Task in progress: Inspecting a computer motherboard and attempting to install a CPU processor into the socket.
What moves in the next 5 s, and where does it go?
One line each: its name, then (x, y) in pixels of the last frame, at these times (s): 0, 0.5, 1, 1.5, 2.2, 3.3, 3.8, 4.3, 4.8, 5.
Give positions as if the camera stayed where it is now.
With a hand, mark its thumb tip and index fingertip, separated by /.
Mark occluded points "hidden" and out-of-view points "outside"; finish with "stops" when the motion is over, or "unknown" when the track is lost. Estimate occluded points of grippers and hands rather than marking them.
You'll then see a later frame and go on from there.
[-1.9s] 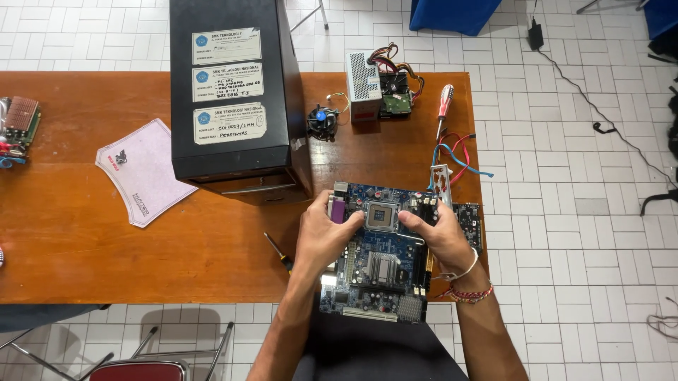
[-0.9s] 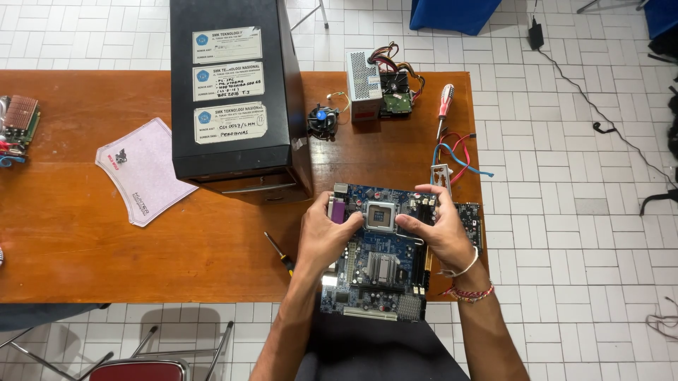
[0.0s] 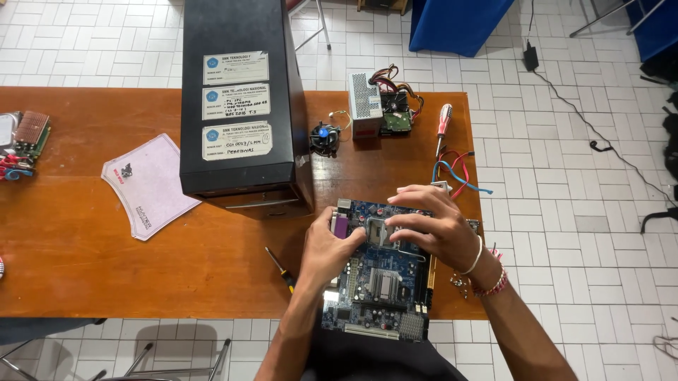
blue computer motherboard: (379, 269) (381, 267) (381, 267) (383, 272) (388, 276) (370, 268) (375, 276) (375, 286) (382, 294) (381, 296)
left hand: (364, 232)/(353, 228) (364, 228)/(355, 224) (365, 227)/(359, 224) (362, 229)/(362, 226) (361, 226)/(364, 228) (342, 226)/(337, 219) (351, 232)/(351, 236) (329, 254)/(349, 244) (352, 283)/(357, 262) (348, 285)/(354, 264)
right hand: (388, 237)/(386, 223) (380, 225)/(375, 230) (367, 222)/(360, 228) (365, 227)/(357, 228) (370, 230)/(366, 232) (435, 258)/(414, 255) (421, 265)/(408, 259) (425, 278)/(425, 267) (431, 283)/(429, 271) (431, 283)/(426, 269)

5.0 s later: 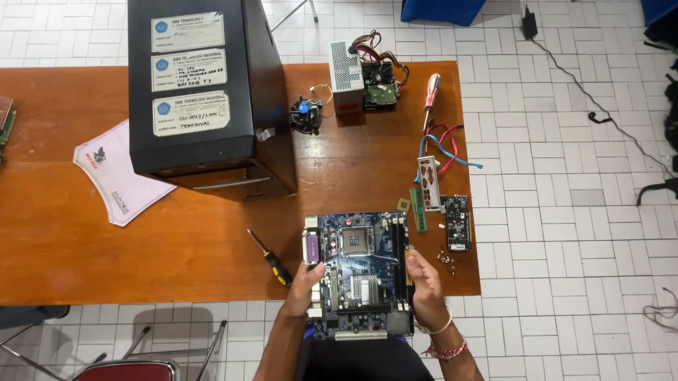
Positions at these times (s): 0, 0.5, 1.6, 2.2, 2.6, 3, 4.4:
blue computer motherboard: (359, 274) (352, 269) (339, 259) (344, 227) (338, 227) (340, 232) (321, 233)
square CPU chip: (404, 204) (404, 204) (401, 201) (407, 202) (405, 211) (402, 215) (347, 229)
left hand: (323, 264)/(332, 242) (310, 259)/(320, 238) (296, 269)/(301, 260) (326, 219)/(327, 218) (336, 219)/(331, 219) (330, 229)/(315, 220) (352, 248)/(340, 204)
right hand: (411, 259)/(408, 246) (430, 264)/(419, 264) (402, 210)/(400, 189) (404, 212)/(407, 193) (403, 224)/(413, 207) (396, 227)/(409, 206) (367, 232)/(357, 195)

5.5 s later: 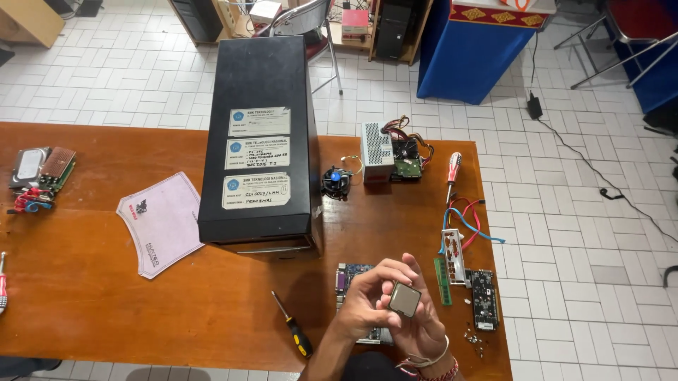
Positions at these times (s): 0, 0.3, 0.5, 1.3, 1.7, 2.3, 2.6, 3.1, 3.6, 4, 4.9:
square CPU chip: (405, 300) (399, 300) (396, 294) (410, 298) (418, 290) (409, 299) (403, 299) (404, 305) (407, 309) (413, 311) (414, 309)
left hand: (398, 319)/(407, 282) (393, 316)/(404, 283) (385, 302)/(407, 277) (389, 309)/(424, 273) (397, 313)/(399, 257) (395, 314)/(414, 277) (386, 309)/(408, 279) (389, 313)/(415, 287) (389, 318)/(418, 291) (396, 316)/(424, 292) (393, 305)/(427, 269)
right hand: (420, 303)/(407, 258) (421, 310)/(404, 265) (437, 309)/(431, 282) (404, 311)/(416, 283) (408, 304)/(429, 279) (399, 311)/(420, 287) (397, 319)/(416, 286) (403, 322)/(419, 295) (404, 325)/(423, 300) (411, 331)/(446, 297) (404, 328)/(422, 295)

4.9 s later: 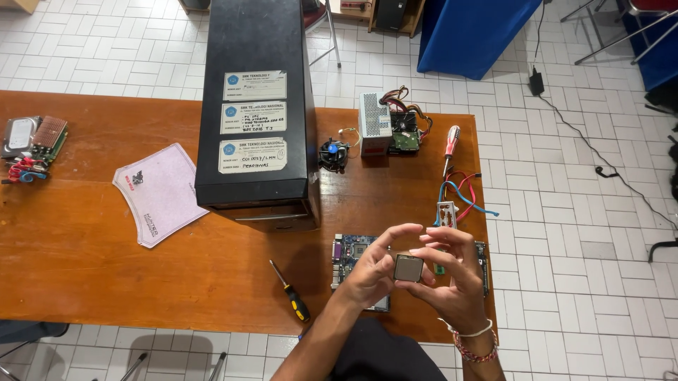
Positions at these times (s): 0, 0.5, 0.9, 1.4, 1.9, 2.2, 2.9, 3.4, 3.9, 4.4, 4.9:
left hand: (388, 263)/(422, 231) (389, 277)/(407, 240) (384, 265)/(410, 245) (376, 261)/(410, 247) (384, 258)/(418, 252) (391, 259)/(424, 253) (390, 252)/(411, 222) (392, 280)/(409, 239) (399, 283)/(422, 252) (389, 267)/(418, 255) (385, 250)/(422, 240)
right hand: (398, 285)/(416, 254) (397, 276)/(420, 249) (393, 277)/(417, 251) (391, 282)/(414, 255) (400, 286)/(429, 261) (407, 288)/(437, 247) (400, 282)/(414, 249) (400, 281)/(423, 254) (401, 286)/(426, 260) (400, 287)/(420, 260) (400, 275)/(414, 242)

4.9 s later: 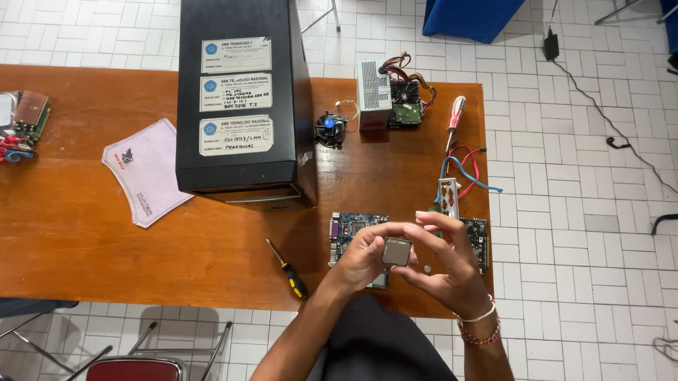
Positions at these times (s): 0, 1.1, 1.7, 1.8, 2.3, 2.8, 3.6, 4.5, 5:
blue computer motherboard: (359, 250) (359, 250) (359, 250) (359, 250) (359, 250) (359, 247) (364, 248) (378, 250) (408, 246)
square CPU chip: (396, 252) (387, 233) (387, 227) (386, 227) (389, 222) (413, 218) (421, 227) (420, 232) (463, 208)
left hand: (378, 243)/(418, 229) (374, 244)/(395, 211) (380, 237)/(393, 208) (380, 241)/(392, 209) (373, 225)/(376, 190) (337, 232)/(317, 225) (349, 236)/(334, 229) (362, 227)/(364, 224) (384, 222)/(381, 215)
right hand: (394, 266)/(409, 233) (376, 249)/(401, 218) (375, 247)/(404, 210) (374, 244)/(399, 209) (382, 238)/(397, 210) (406, 233)/(420, 211) (421, 238)/(421, 223) (420, 240)/(421, 227) (453, 220)/(464, 200)

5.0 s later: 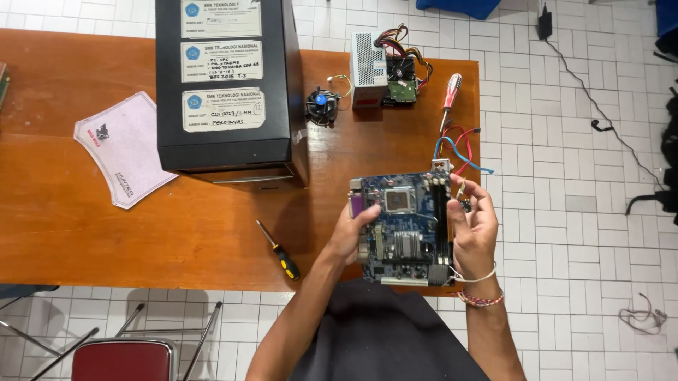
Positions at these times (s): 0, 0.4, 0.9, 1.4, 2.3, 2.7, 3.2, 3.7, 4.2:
blue computer motherboard: (403, 229) (394, 242) (392, 249) (394, 251) (396, 263) (384, 274) (377, 285) (375, 275) (370, 275)
square CPU chip: (461, 190) (454, 210) (453, 213) (406, 226) (410, 189) (487, 195) (472, 209) (455, 215) (473, 260)
left hand: (380, 204)/(376, 198) (378, 213)/(366, 209) (375, 219)/(364, 216) (380, 217)/(369, 213) (369, 204)/(371, 205) (354, 210)/(369, 216) (328, 221)/(353, 213) (308, 226)/(340, 224) (307, 238)/(326, 220)
right hand: (450, 203)/(462, 182) (444, 219)/(456, 200) (443, 226)/(456, 205) (400, 248)/(404, 214) (407, 209)/(407, 172) (484, 211)/(481, 177) (470, 223)/(476, 190) (456, 232)/(460, 200) (482, 271)/(469, 244)

